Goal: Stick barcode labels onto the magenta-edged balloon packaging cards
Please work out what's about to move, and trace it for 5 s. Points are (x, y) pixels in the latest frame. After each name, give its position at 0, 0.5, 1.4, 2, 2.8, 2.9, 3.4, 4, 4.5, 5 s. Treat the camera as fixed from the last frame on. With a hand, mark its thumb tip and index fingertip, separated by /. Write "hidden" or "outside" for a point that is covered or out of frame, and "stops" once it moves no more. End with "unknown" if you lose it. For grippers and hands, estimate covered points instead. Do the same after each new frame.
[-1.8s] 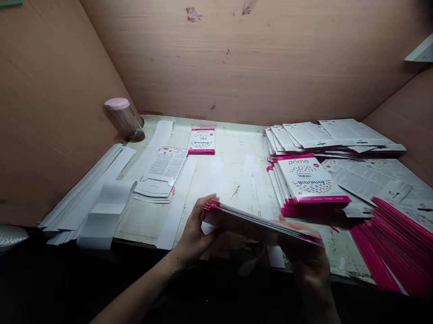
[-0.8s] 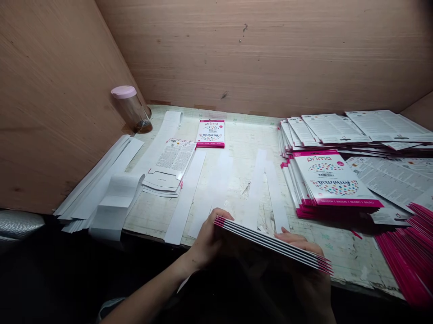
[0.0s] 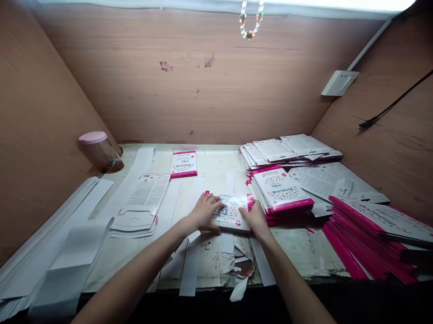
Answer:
stack of magenta-edged cards: (229, 212) (232, 212) (230, 213) (234, 213) (234, 215) (240, 213) (230, 214) stops
white paper strip: (230, 184) (230, 184) (231, 182) (237, 242) (239, 218) (244, 221) (230, 220) stops
small barcode label: hidden hidden hidden hidden hidden hidden hidden hidden (197, 268) (230, 214)
left hand: (221, 238)/(225, 209) (220, 239)/(224, 209) (224, 233)/(224, 205) (222, 227)/(226, 207) (229, 220)/(235, 217) (224, 220)/(229, 214) (221, 220)/(229, 214) (228, 225)/(228, 215) (226, 226)/(226, 215) (225, 225)/(229, 207)
right hand: (241, 208)/(248, 201) (229, 176)/(231, 172) (228, 185)/(228, 175) (230, 251)/(228, 247) unknown

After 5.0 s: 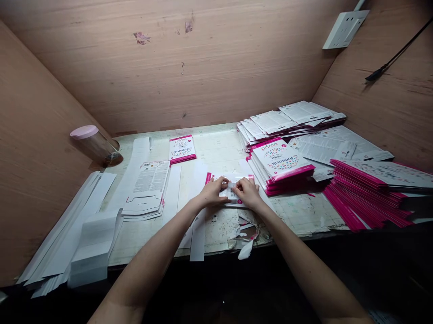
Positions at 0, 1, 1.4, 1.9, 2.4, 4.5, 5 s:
stack of magenta-edged cards: (231, 191) (220, 175) (200, 163) (175, 150) stops
stack of magenta-edged cards: hidden hidden hidden (268, 121) (254, 104) (260, 205) (259, 211)
white paper strip: (231, 193) (221, 174) hidden hidden hidden hidden hidden
small barcode label: (232, 190) (222, 173) hidden hidden hidden hidden hidden
left hand: (228, 200)/(230, 183) (213, 157)/(209, 157) unknown
right hand: (233, 189)/(236, 191) (251, 199)/(255, 186) (273, 193)/(273, 185) (265, 137)/(266, 127) (269, 111)/(261, 113) (298, 151)/(272, 146) (303, 202)/(293, 194)

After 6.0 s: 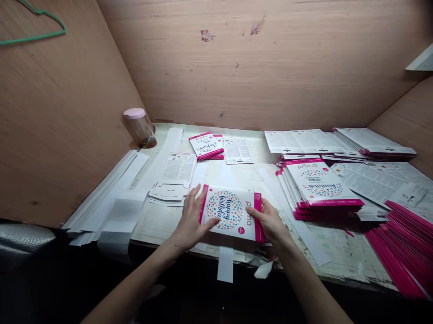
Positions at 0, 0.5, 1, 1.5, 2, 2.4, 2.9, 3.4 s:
white paper strip: (226, 257) (231, 189) (227, 207) (227, 239) (229, 216) stops
small barcode label: hidden hidden hidden hidden hidden hidden (184, 265) (228, 214)
left hand: (219, 218)/(209, 189) (224, 241)/(226, 209) (225, 235)/(227, 206) (226, 236)/(230, 207) (220, 220)/(228, 208) (226, 218)/(225, 195) (225, 219)/(226, 198) (221, 217)/(224, 196)
right hand: (246, 205)/(250, 198) (231, 184)/(231, 175) (233, 196)/(230, 196) (227, 268)/(224, 264) (229, 204)/(232, 208) (230, 206)/(230, 205) (190, 275)/(186, 283) (231, 201)/(234, 203)

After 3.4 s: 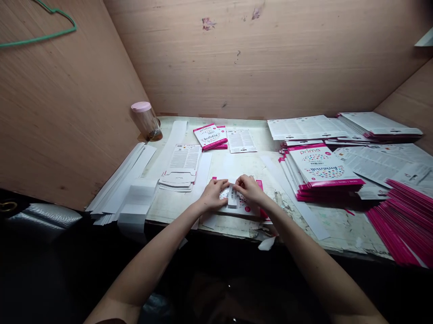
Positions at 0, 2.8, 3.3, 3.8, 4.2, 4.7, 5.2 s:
stack of magenta-edged cards: (238, 198) (209, 133) stops
stack of magenta-edged cards: hidden (296, 126) (297, 125) (316, 75) (267, 199) (277, 208) (281, 210)
single card with white printed back: (241, 140) (283, 128) hidden hidden hidden hidden hidden
right hand: (235, 186)/(238, 187) (304, 137)/(297, 131) (307, 135)/(301, 130) (351, 93)/(337, 96) (299, 221)/(297, 202) (322, 223)/(332, 215) (344, 215)/(329, 200)

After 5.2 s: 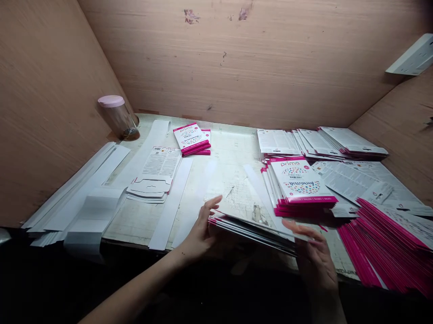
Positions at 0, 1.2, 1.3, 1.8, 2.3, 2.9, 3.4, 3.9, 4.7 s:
stack of magenta-edged cards: (256, 232) (271, 213) (258, 201) (218, 209) stops
white paper strip: (198, 191) (218, 211) (219, 220) (216, 240) (218, 175) (216, 238) (217, 210) stops
left hand: (227, 232)/(222, 200) (223, 276)/(223, 232) (226, 271)/(222, 230) (210, 234)/(211, 209) (212, 233)/(212, 207) (213, 233)/(218, 203) (215, 218)/(218, 206) (217, 218)/(218, 196) (216, 217)/(219, 196)
right hand: (317, 242)/(304, 222) (281, 227)/(288, 216) (275, 213)/(278, 202) (235, 203)/(243, 192) (218, 170)/(217, 164) (213, 260)/(210, 248) (217, 209)/(219, 212) (174, 265)/(165, 258) (205, 247)/(207, 247)

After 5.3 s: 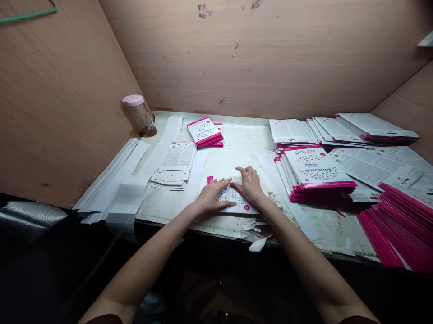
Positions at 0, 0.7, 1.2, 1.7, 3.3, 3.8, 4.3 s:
stack of magenta-edged cards: (233, 195) (228, 192) (202, 128) stops
stack of magenta-edged cards: hidden (382, 119) (382, 119) (382, 119) (379, 117) (370, 111) (379, 91)
left hand: (232, 204)/(232, 180) (226, 176)/(222, 168) (208, 132)/(200, 129) (250, 198)/(259, 181) unknown
right hand: (232, 184)/(236, 170) (252, 217)/(253, 202) (311, 201)/(310, 189) (278, 224)/(282, 211) (358, 132)/(367, 127) (365, 125)/(374, 121) (430, 120)/(417, 108)

